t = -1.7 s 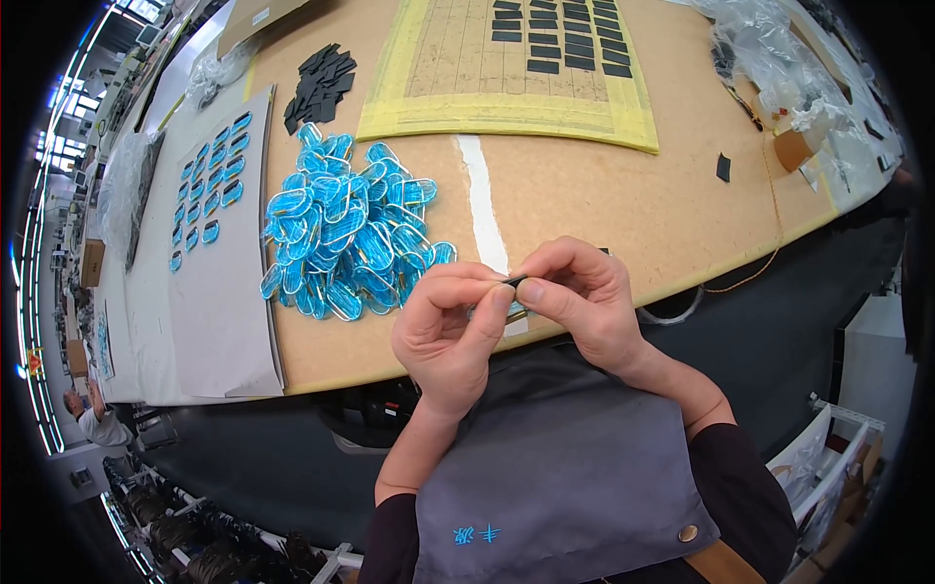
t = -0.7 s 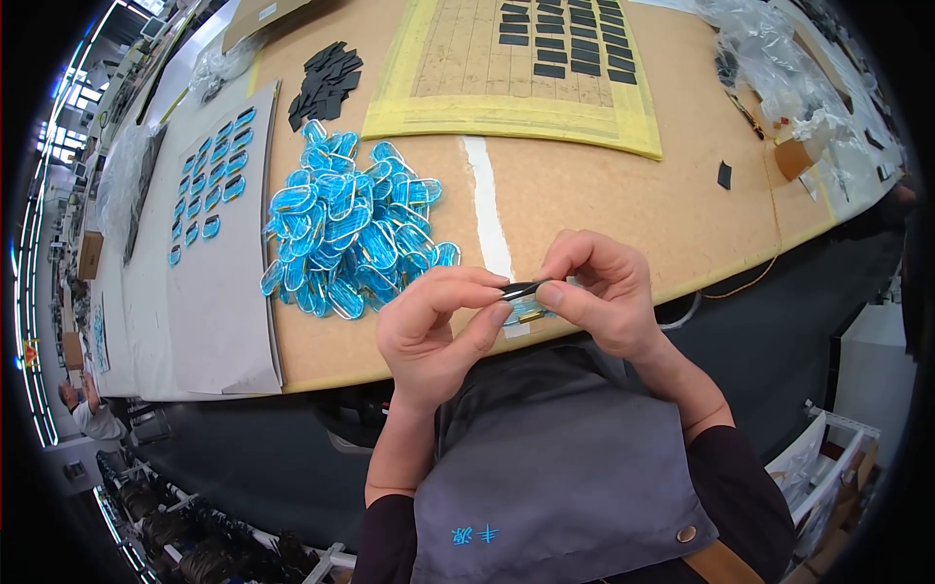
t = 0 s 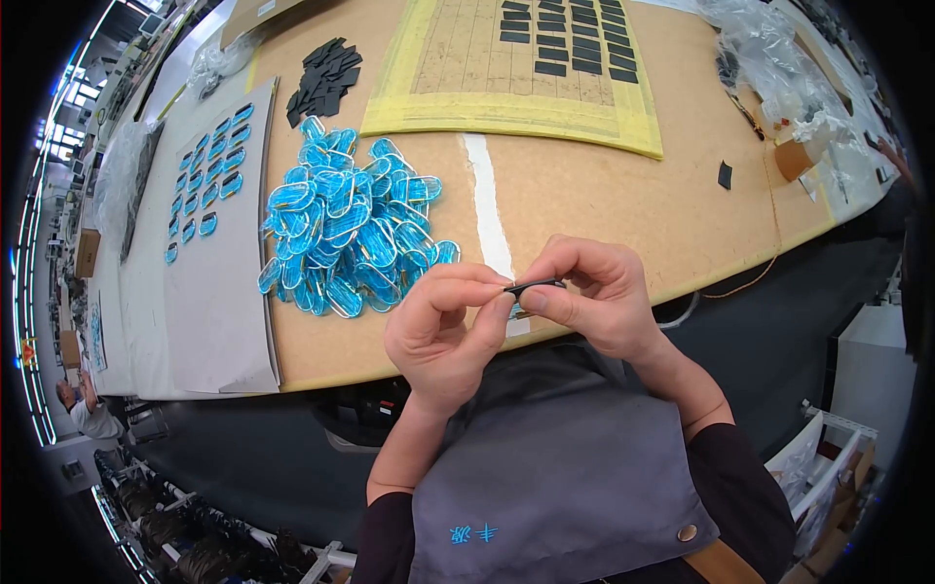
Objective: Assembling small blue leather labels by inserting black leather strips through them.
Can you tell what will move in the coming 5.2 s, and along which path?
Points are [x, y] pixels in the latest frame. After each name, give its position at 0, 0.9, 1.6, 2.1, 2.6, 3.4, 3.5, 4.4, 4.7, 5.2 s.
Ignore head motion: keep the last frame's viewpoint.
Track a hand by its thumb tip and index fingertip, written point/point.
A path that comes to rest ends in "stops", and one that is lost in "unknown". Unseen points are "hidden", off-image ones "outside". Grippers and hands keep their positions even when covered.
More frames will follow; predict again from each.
blue oval metal-rimmed label with black leather strip: [526, 298] [532, 298] [531, 299] [535, 300] [539, 300] [530, 301] [530, 301] [507, 303] [503, 319] [505, 337]
left hand: [506, 304]/[494, 291] [514, 312]/[506, 293] [507, 304]/[504, 285] [504, 303]/[501, 288] [510, 307]/[508, 289] [514, 306]/[510, 290] [513, 306]/[511, 291] [484, 286]/[494, 293] [491, 287]/[503, 297] [499, 296]/[511, 316]
right hand: [531, 301]/[524, 285] [546, 295]/[545, 285] [542, 297]/[540, 287] [536, 299]/[537, 283] [532, 306]/[536, 287] [544, 308]/[545, 288] [544, 308]/[545, 287] [536, 305]/[541, 311] [525, 334]/[564, 333] [521, 329]/[553, 334]

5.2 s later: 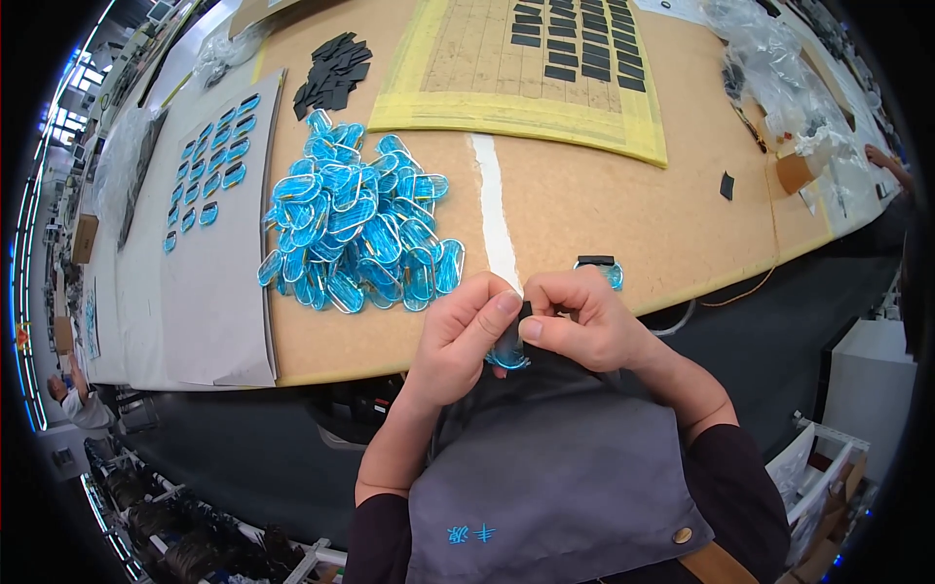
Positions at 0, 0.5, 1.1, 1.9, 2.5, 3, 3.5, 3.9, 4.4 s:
blue oval metal-rimmed label with black leather strip: [510, 337] [509, 343] [492, 326] [466, 308] [463, 297] [471, 304] [492, 319] [482, 348] [463, 324]
left hand: [506, 295]/[517, 316] [507, 300]/[519, 326] [496, 335]/[493, 330] [489, 316]/[476, 316] [478, 309]/[477, 302] [497, 312]/[501, 311] [491, 337]/[503, 336] [482, 356]/[489, 361] [455, 323]/[443, 308]
right hand: [526, 329]/[557, 335] [529, 318]/[552, 330] [547, 302]/[533, 307] [525, 322]/[498, 281] [510, 303]/[500, 251] [491, 304]/[488, 290] [513, 289]/[516, 299] [503, 324]/[501, 340] [497, 333]/[504, 317]

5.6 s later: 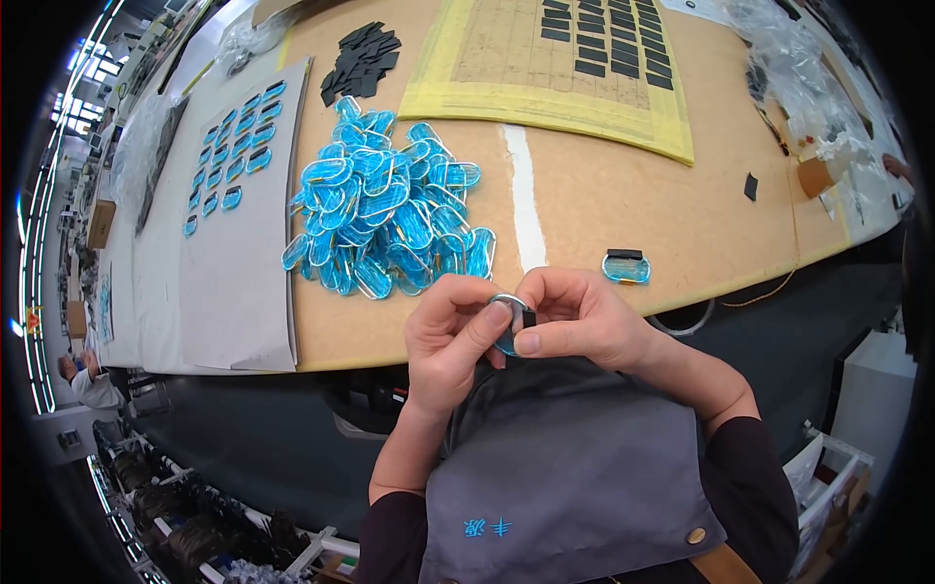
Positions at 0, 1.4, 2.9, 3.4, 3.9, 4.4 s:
right hand: [527, 341]/[518, 325] [539, 353]/[519, 339] [533, 347]/[559, 340] [526, 333]/[557, 337] [532, 340]/[557, 346] [538, 343]/[571, 337]

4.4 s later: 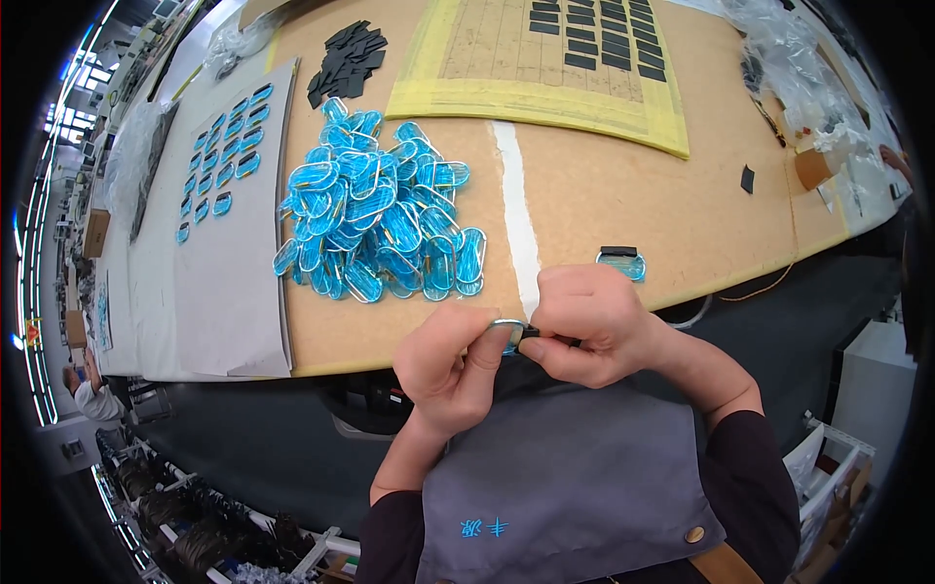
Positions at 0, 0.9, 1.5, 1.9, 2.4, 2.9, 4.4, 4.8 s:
blue oval metal-rimmed label with black leather strip: [511, 337] [499, 325] [497, 332] [313, 275] [256, 196] [235, 193] [243, 189] [243, 189]
blue oval metal-rimmed label with black leather strip: [222, 204] [222, 204] [222, 204] [222, 204] [222, 204] [222, 204] [223, 211] [331, 215]
left hand: [496, 326]/[487, 316] [481, 308]/[484, 299] [481, 322]/[480, 310] [303, 254]/[302, 250] [245, 193]/[250, 204] [243, 198]/[231, 196] [218, 211]/[213, 218] [317, 216]/[306, 205]
right hand: [530, 345]/[564, 338] [526, 349]/[544, 344] [512, 343]/[526, 333] [447, 265]/[465, 278] [447, 225]/[461, 244] [463, 235]/[476, 242] [465, 234]/[478, 240] [414, 223]/[406, 202]

